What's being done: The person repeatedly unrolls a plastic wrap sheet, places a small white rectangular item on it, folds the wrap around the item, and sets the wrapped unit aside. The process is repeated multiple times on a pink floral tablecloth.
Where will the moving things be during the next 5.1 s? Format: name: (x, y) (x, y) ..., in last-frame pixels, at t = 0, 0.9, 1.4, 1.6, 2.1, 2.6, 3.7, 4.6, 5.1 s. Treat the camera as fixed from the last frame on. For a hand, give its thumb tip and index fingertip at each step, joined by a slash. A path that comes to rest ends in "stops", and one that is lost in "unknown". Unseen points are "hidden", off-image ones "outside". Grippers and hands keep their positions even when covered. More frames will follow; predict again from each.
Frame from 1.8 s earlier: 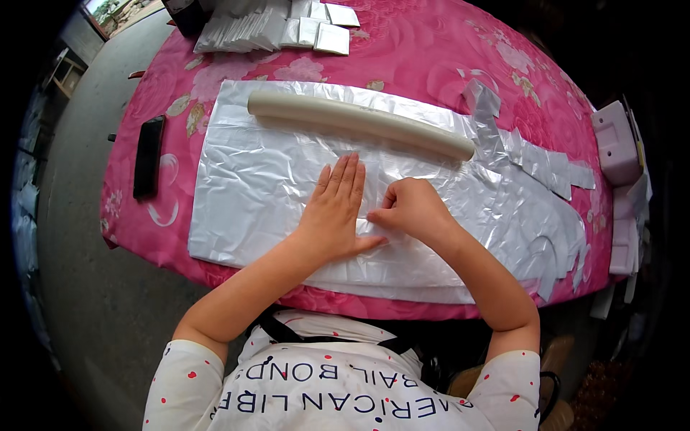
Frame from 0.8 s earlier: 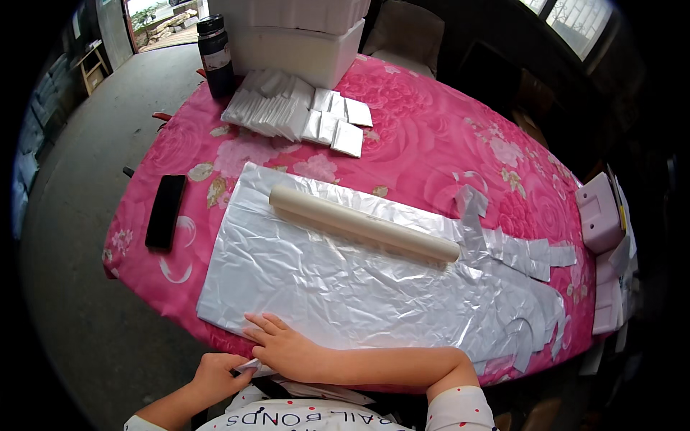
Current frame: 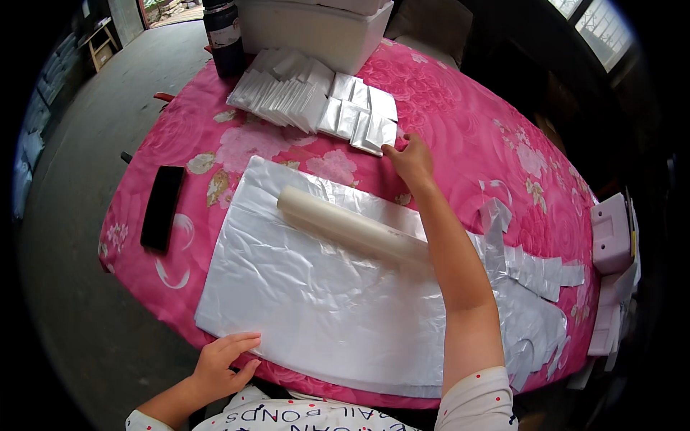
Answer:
white plastic tube: (369, 233) (430, 315) (443, 338) (444, 338) (455, 343) (455, 343) (445, 337) (435, 334) (435, 334)
translucent white plastic sheet: (367, 291) (431, 298) (426, 300) (445, 313) (460, 336) (454, 333) (435, 314) (428, 295) (440, 297)
left hand: (257, 363)/(258, 343) (424, 383)/(442, 340) (436, 400)/(449, 363) (436, 400)/(452, 364) (415, 357)/(414, 352) (396, 341)/(393, 342) (412, 350)/(439, 326) (419, 344)/(430, 309) (417, 345)/(432, 309)
right hand: (387, 146)/(404, 139) (477, 332)/(487, 308) (537, 333)/(540, 331) (534, 338)/(541, 342) (426, 399)/(426, 376) (548, 337)/(539, 330) (408, 408)/(411, 403) (495, 228)/(493, 217) (588, 260)/(581, 239)

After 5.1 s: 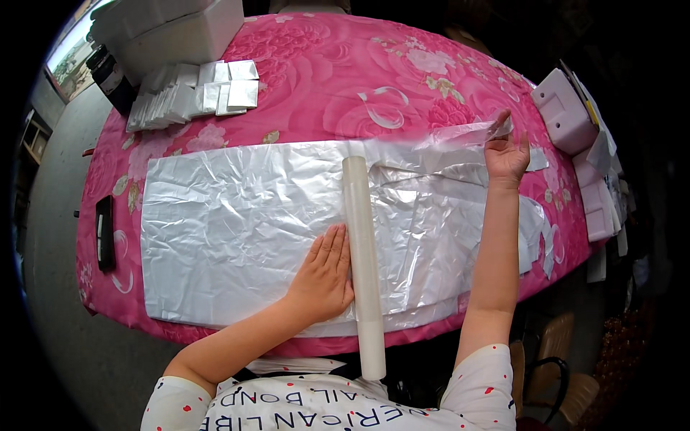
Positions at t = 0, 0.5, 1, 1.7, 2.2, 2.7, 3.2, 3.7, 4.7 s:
white plastic tube: (364, 262) (364, 262) (368, 254) (321, 255) (227, 261) (179, 254) (179, 261) (219, 256) (232, 318)
translucent white plastic sheet: (350, 221) (277, 227) (259, 238) (303, 222) (196, 246) (167, 235) (155, 238) (200, 233) (229, 287)
left hand: (347, 279)/(346, 235) (349, 271)/(344, 236) (341, 260)/(335, 214) (219, 195)/(252, 197) (131, 327)/(146, 320) (191, 353)/(164, 329) (158, 380)/(203, 350) (204, 351)/(226, 329) (209, 361)/(230, 362)
right hand: (525, 128)/(508, 111) (168, 266)/(157, 244) (290, 292)/(278, 258) (280, 297)/(267, 250) (226, 309)/(205, 279) (140, 282)/(129, 262) (136, 251)/(146, 220) (175, 273)/(190, 246) (265, 202)/(266, 201)

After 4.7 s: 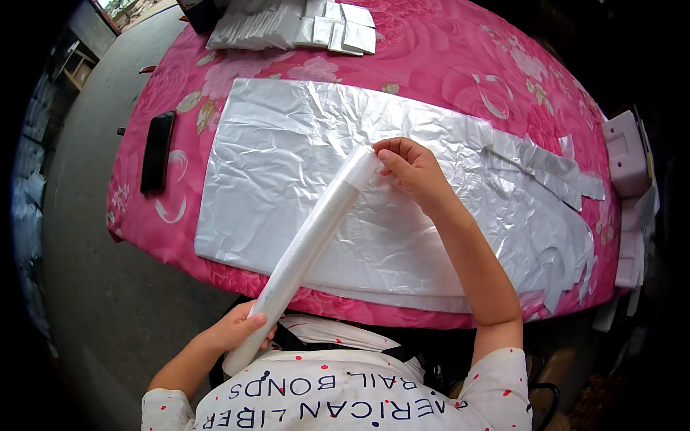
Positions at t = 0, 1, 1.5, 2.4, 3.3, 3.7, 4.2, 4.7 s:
white plastic tube: (294, 269) (342, 282) (363, 204) (409, 211) (375, 121) stops
translucent white plastic sheet: (314, 235) (387, 190) (359, 185) (355, 213) (352, 214) (350, 229) (355, 190) (356, 181)
left hand: (264, 316)/(281, 318) (261, 306)/(272, 273) (332, 308)/(349, 252) (332, 319)/(359, 274) (324, 312)/(347, 300) (322, 274)/(341, 244) (352, 246)/(351, 196) (336, 235)/(346, 194)
right hand: (380, 152)/(375, 152) (450, 121)/(447, 126) (400, 121)/(398, 124) (439, 242)/(437, 203) (371, 278)/(340, 254) (366, 263)/(354, 243) (365, 211)/(369, 225) (366, 226)/(356, 192)

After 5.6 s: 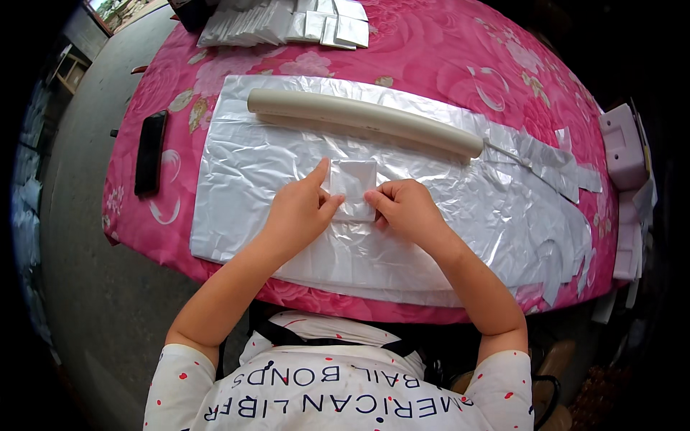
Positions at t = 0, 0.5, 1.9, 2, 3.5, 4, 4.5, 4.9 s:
white plastic tube: (369, 114) (369, 114) hidden hidden (451, 220) stops
translucent white plastic sheet: (353, 191) (369, 195) (344, 49) (353, 39) (365, 38) stops
translucent white plastic sheet: (397, 172) (397, 172) (397, 172) (397, 172) (455, 204) (501, 217) (409, 204) (376, 192)
left hand: (340, 200)/(323, 162) (381, 224)/(361, 165) (270, 294)/(272, 277) (276, 295)/(278, 278) (454, 284)/(465, 238) (463, 290)/(479, 247) (269, 206)/(275, 204) (264, 176)/(262, 147)
right hand: (368, 195)/(372, 207) (366, 190)/(376, 208) (352, 51)/(351, 58) (361, 42)/(361, 49) (556, 234)/(560, 225) (539, 244)/(547, 247) (446, 321)/(459, 302) (425, 321)/(435, 313)

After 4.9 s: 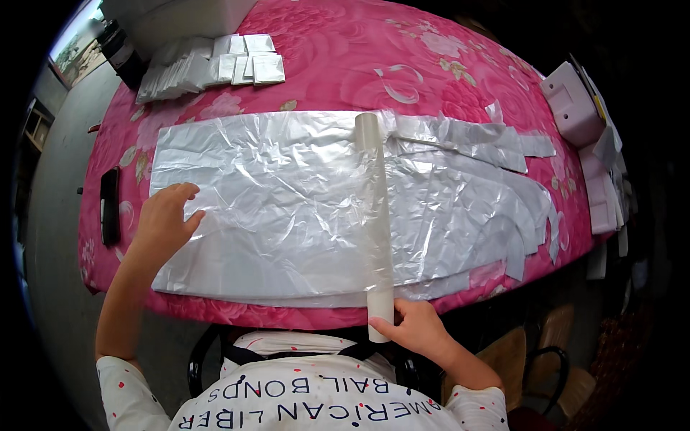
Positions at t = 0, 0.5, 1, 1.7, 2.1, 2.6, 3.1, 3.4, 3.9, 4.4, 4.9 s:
translucent white plastic sheet: (291, 210) (276, 219) (301, 227) (300, 224) (308, 222) (334, 214) (346, 207) (344, 204) (347, 202) (352, 192) (280, 190)
left hand: (195, 214)/(188, 189) (194, 243)/(189, 240) (286, 283)/(262, 266) (281, 277)/(270, 273) (226, 239)/(226, 237) (161, 215)/(162, 194) (355, 255)/(357, 214) (355, 260)/(353, 214) (357, 262)/(353, 213) (358, 264)/(355, 214) (367, 258)/(359, 215)
right hand: (369, 323)/(385, 314) (381, 322)/(399, 313) (279, 306)/(289, 279) (286, 284)/(292, 273) (412, 215)/(410, 218) (555, 216)/(555, 214) (372, 331)/(383, 323) (374, 310)/(387, 305) (375, 134)/(360, 140) (521, 101)/(513, 86) (182, 183)/(177, 165)

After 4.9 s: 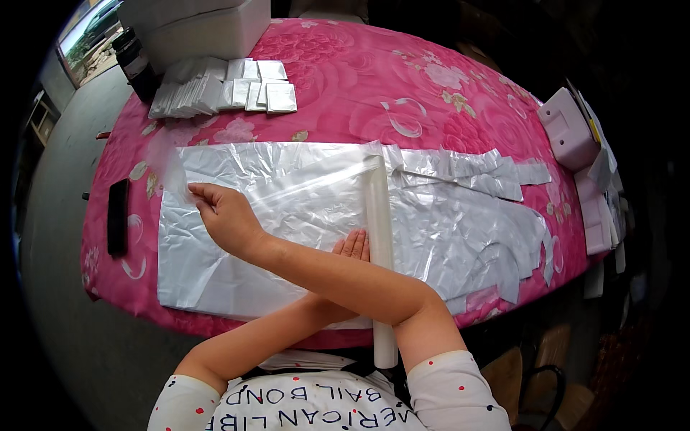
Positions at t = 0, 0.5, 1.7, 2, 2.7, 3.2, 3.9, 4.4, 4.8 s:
white plastic tube: (381, 256) (386, 250) (229, 251) (199, 252) (225, 216) (240, 235) (253, 313) stops
translucent white plastic sheet: (296, 215) (294, 227) (211, 229) (188, 218) (202, 194) (228, 208) (255, 282) (251, 290) (251, 295)
left hand: (375, 283)/(369, 243) (356, 238)/(356, 201) (144, 294)/(164, 285) (173, 328)/(172, 307) (229, 351)/(229, 317) (223, 335)/(246, 321) (217, 353)/(249, 364) (215, 353)/(248, 364) (228, 371)/(248, 362)
right hand: (202, 201)/(197, 183) (323, 265)/(311, 244) (242, 283)/(224, 258) (175, 269)/(164, 240) (174, 215)/(195, 178) (207, 237)/(212, 211) (312, 174)/(311, 172) (284, 211)/(291, 219) (280, 228)/(287, 232)

